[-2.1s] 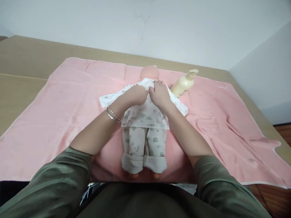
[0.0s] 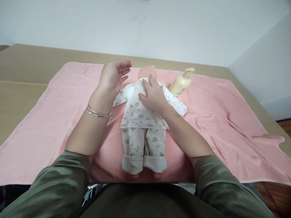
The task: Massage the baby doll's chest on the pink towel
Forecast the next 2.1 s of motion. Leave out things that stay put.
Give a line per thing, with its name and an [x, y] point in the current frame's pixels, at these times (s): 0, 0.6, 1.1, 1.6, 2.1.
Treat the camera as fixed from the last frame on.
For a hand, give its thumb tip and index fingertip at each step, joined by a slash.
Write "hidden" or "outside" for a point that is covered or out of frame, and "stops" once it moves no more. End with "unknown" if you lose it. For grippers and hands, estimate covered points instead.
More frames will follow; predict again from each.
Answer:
left hand: [126, 61]/[132, 63] [134, 69]/[142, 65] [168, 71]/[176, 70] [177, 45]/[186, 58] [167, 55]/[170, 57]
right hand: [141, 93]/[141, 80] [137, 95]/[138, 86] [177, 68]/[184, 51] [177, 65]/[183, 58] [181, 63]/[180, 63]

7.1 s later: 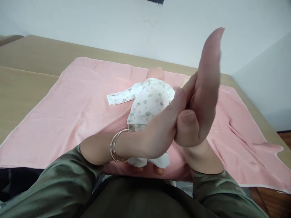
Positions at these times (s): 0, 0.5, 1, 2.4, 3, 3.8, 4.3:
left hand: [184, 90]/[218, 94] [145, 57]/[162, 53] [169, 81]/[172, 74] [146, 82]/[149, 85] [154, 90]/[152, 89] [151, 86]/[148, 87] [151, 96]/[152, 93]

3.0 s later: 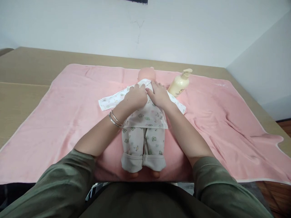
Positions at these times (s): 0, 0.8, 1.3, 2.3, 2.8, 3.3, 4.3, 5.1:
left hand: [145, 90]/[144, 90] [142, 87]/[140, 87] [143, 97]/[144, 94] [142, 86]/[142, 86] [143, 88]/[143, 88] [145, 90]/[141, 88] [141, 83]/[141, 88] [141, 87]/[142, 89]
right hand: [147, 87]/[151, 81] [148, 89]/[152, 85] [151, 84]/[152, 84] [146, 88]/[152, 83] [148, 87]/[151, 87] [151, 85]/[152, 87] [146, 92]/[148, 89] [145, 87]/[152, 80]

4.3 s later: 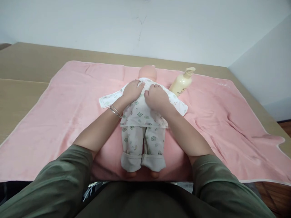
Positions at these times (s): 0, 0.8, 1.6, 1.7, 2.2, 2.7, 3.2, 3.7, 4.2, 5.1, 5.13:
left hand: [142, 82]/[142, 86] [142, 85]/[142, 88] [143, 85]/[142, 89] [142, 83]/[143, 88] [142, 86]/[142, 90] [141, 82]/[142, 88] [142, 84]/[141, 88] [141, 83]/[141, 89] [143, 89]/[140, 88] stops
right hand: [147, 91]/[149, 88] [146, 86]/[153, 79] [147, 86]/[152, 83] [146, 90]/[150, 84] [148, 87]/[151, 83] [146, 87]/[152, 79] [146, 86]/[152, 78] [145, 89]/[150, 84] [149, 84]/[152, 84] [149, 86]/[152, 85] [148, 87]/[152, 85]

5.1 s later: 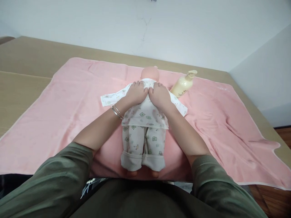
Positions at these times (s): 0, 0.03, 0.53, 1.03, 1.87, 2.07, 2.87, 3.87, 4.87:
left hand: [145, 87]/[144, 85] [145, 87]/[144, 86] [146, 86]/[145, 88] [146, 85]/[144, 88] [147, 91]/[148, 91] [141, 84]/[143, 88] [144, 83]/[143, 89] [146, 86]/[144, 91] [145, 82]/[144, 85]

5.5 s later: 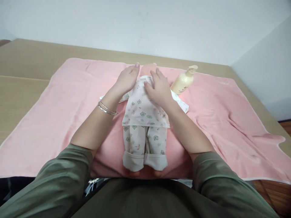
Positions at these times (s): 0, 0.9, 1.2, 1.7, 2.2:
right hand: [144, 81]/[147, 72] [141, 88]/[143, 75] [157, 79]/[154, 70] [179, 65]/[186, 53] [181, 63]/[178, 68]

